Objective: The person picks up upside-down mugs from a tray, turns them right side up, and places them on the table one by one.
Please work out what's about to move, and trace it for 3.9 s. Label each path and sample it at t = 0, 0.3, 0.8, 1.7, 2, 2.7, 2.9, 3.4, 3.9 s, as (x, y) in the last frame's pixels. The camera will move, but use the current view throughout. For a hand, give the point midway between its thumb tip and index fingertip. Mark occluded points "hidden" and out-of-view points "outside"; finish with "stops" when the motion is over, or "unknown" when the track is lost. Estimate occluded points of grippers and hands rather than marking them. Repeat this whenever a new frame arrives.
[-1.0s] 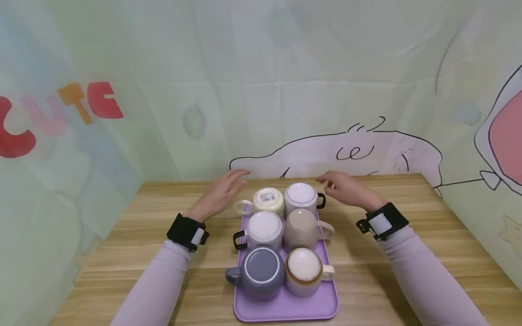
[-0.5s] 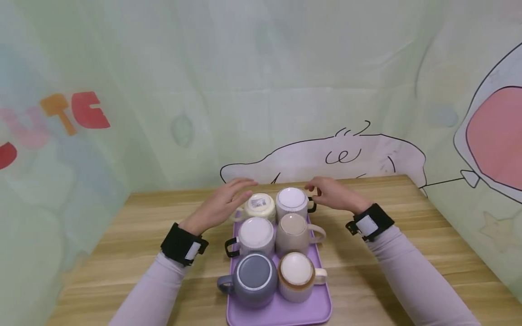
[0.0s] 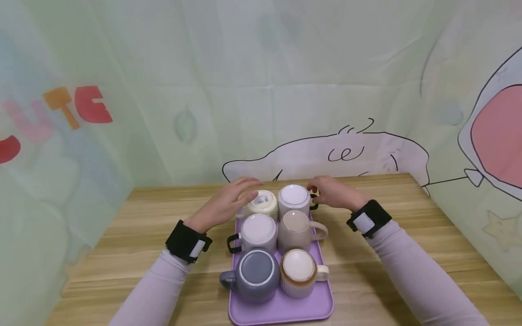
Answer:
white ribbed mug with black handle: (294, 200) (294, 200) (294, 200) (297, 198) (302, 194) (298, 170) (296, 165) (290, 154) (283, 151)
right hand: (299, 196) (298, 199) (298, 200) (302, 197) (307, 192) (302, 177) (298, 173) (287, 167) (279, 166)

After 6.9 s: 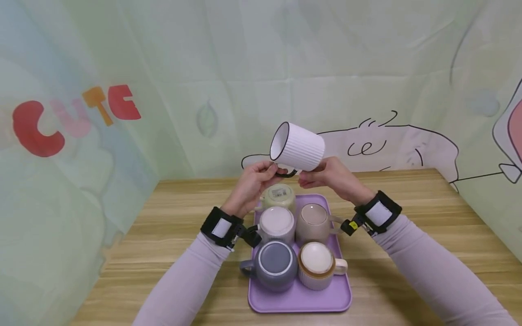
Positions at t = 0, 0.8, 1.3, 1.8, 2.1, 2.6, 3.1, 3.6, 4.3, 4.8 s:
white ribbed mug with black handle: (298, 147) (271, 144) (256, 143) (237, 139) (225, 137) (210, 137) (203, 142) (195, 152) (194, 166) (193, 173)
left hand: (270, 167) (245, 162) (230, 161) (213, 160) (204, 157) (192, 156) (185, 159) (180, 166) (179, 176) (178, 180)
right hand: (291, 175) (306, 167) (315, 164) (319, 190) (322, 210) (321, 220) stops

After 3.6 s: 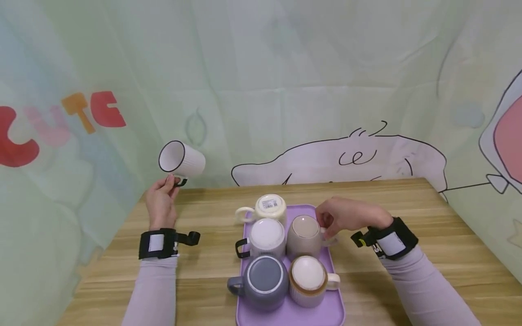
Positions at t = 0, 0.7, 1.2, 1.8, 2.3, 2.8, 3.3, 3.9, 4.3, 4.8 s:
white ribbed mug with black handle: (182, 160) (181, 175) (180, 182) stops
left hand: (167, 175) (166, 185) (164, 189) (163, 191) (163, 191) (157, 189) (148, 177) (175, 169) (180, 170) (184, 171)
right hand: (314, 233) (314, 232) (314, 232) (314, 233) (314, 232) (315, 233) (315, 233) (314, 229) (312, 225) (317, 219)

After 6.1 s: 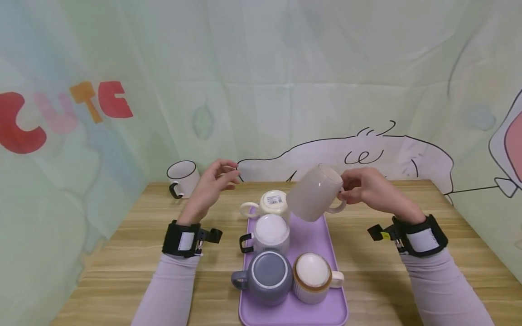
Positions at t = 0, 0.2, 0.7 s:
tall beige mug: (314, 193) (311, 189) (302, 182)
right hand: (326, 195) (323, 194) (312, 188)

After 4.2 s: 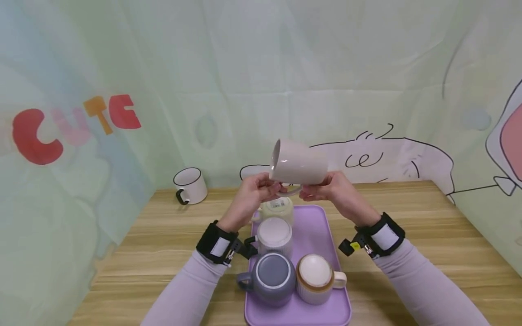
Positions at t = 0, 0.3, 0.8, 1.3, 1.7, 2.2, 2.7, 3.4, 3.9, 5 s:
tall beige mug: (299, 164) (298, 164) (299, 163) (299, 163) (297, 162) (282, 157) (261, 156) (240, 157) (236, 159) (228, 173)
left hand: (272, 184) (272, 183) (272, 183) (272, 183) (269, 180) (255, 174) (236, 173) (216, 174) (213, 175) (211, 185)
right hand: (294, 189) (292, 189) (292, 189) (291, 191) (292, 192) (300, 191) (304, 193) (315, 211) (329, 266) (335, 277)

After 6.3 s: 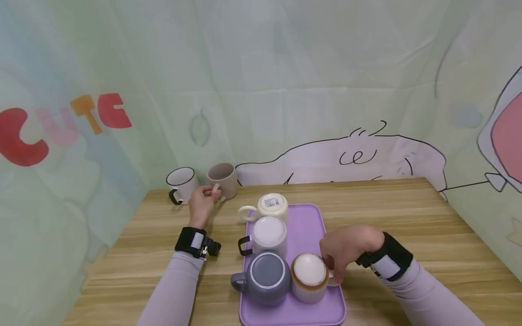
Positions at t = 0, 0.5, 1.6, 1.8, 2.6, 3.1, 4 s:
cream mug with brown base ring: (310, 278) (310, 278) (309, 274) (308, 270) (307, 253) (307, 235) (305, 205)
left hand: (209, 189) (209, 188) (199, 179) (199, 179) (201, 180) (204, 174) (232, 178)
right hand: (328, 275) (328, 275) (325, 263) (322, 257) (310, 241) (313, 226) (314, 206)

